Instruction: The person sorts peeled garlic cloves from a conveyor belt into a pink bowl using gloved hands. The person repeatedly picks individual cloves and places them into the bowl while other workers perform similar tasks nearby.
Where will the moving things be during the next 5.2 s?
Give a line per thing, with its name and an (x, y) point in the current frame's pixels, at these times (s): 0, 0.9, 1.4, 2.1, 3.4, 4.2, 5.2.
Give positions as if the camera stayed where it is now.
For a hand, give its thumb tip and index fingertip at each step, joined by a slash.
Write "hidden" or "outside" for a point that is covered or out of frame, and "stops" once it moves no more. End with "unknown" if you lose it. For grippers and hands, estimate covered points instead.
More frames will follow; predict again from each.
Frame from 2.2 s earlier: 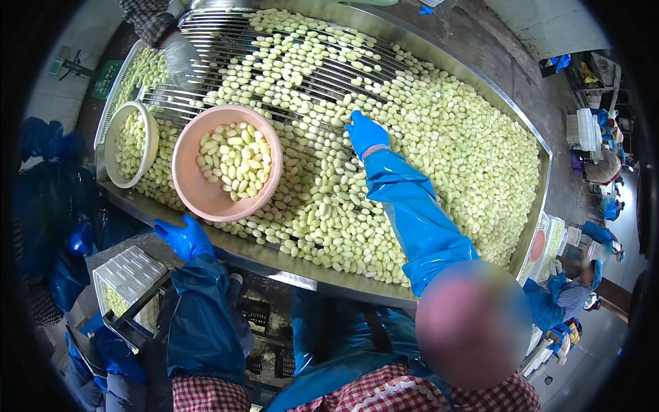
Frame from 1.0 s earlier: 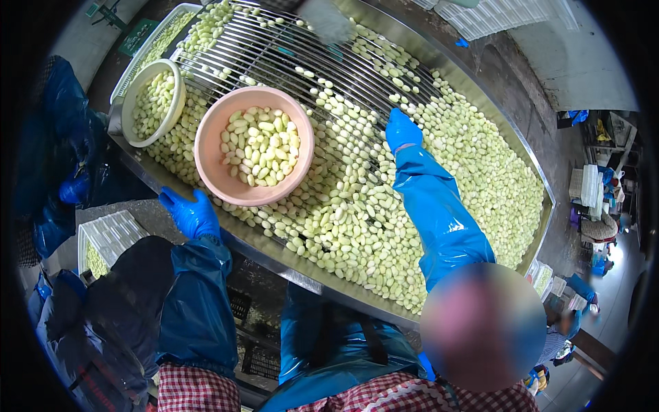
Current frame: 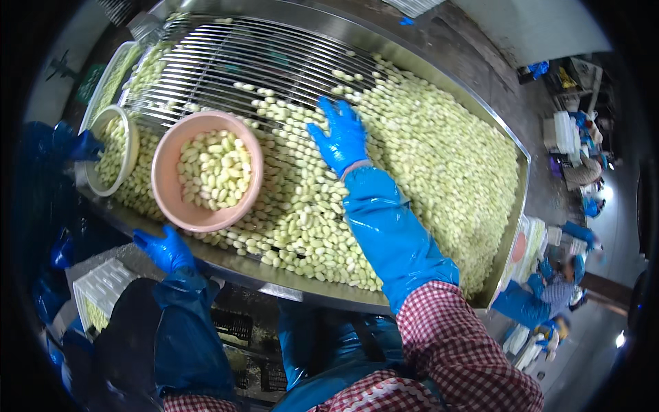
right hand: (310, 133)/(324, 106) (386, 129)/(383, 123) (382, 119)/(385, 120) (348, 119)/(346, 112) (390, 124)/(389, 116) (375, 138)/(379, 142) (286, 188)/(268, 175)

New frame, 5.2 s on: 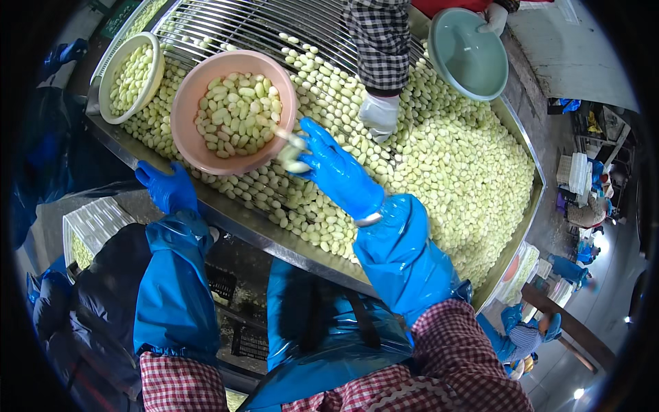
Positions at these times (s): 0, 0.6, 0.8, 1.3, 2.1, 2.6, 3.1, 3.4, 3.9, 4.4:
right hand: (318, 142)/(297, 128) (388, 209)/(384, 196) (405, 151)/(406, 139) (445, 150)/(448, 141) (407, 115)/(410, 114) (398, 116)/(400, 111) (318, 131)/(307, 116) (399, 188)/(411, 162) (372, 195)/(370, 188) (380, 178)/(380, 168)

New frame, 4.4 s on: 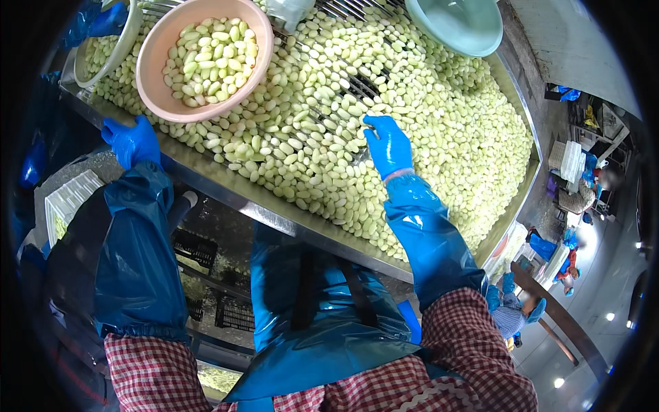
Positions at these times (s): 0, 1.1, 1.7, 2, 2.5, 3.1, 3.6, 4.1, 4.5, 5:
handful of peeled garlic cloves: hidden hidden (345, 125) (346, 122) hidden hidden hidden hidden (330, 177) (320, 189)
right hand: (367, 132)/(367, 122) (330, 87)/(325, 71) (343, 127)/(343, 118) (350, 124)/(351, 118) (345, 135)/(336, 125) (344, 118)/(342, 110) (326, 171)/(316, 160) (313, 171)/(307, 165) (318, 185)/(312, 177) (316, 191)/(313, 183)

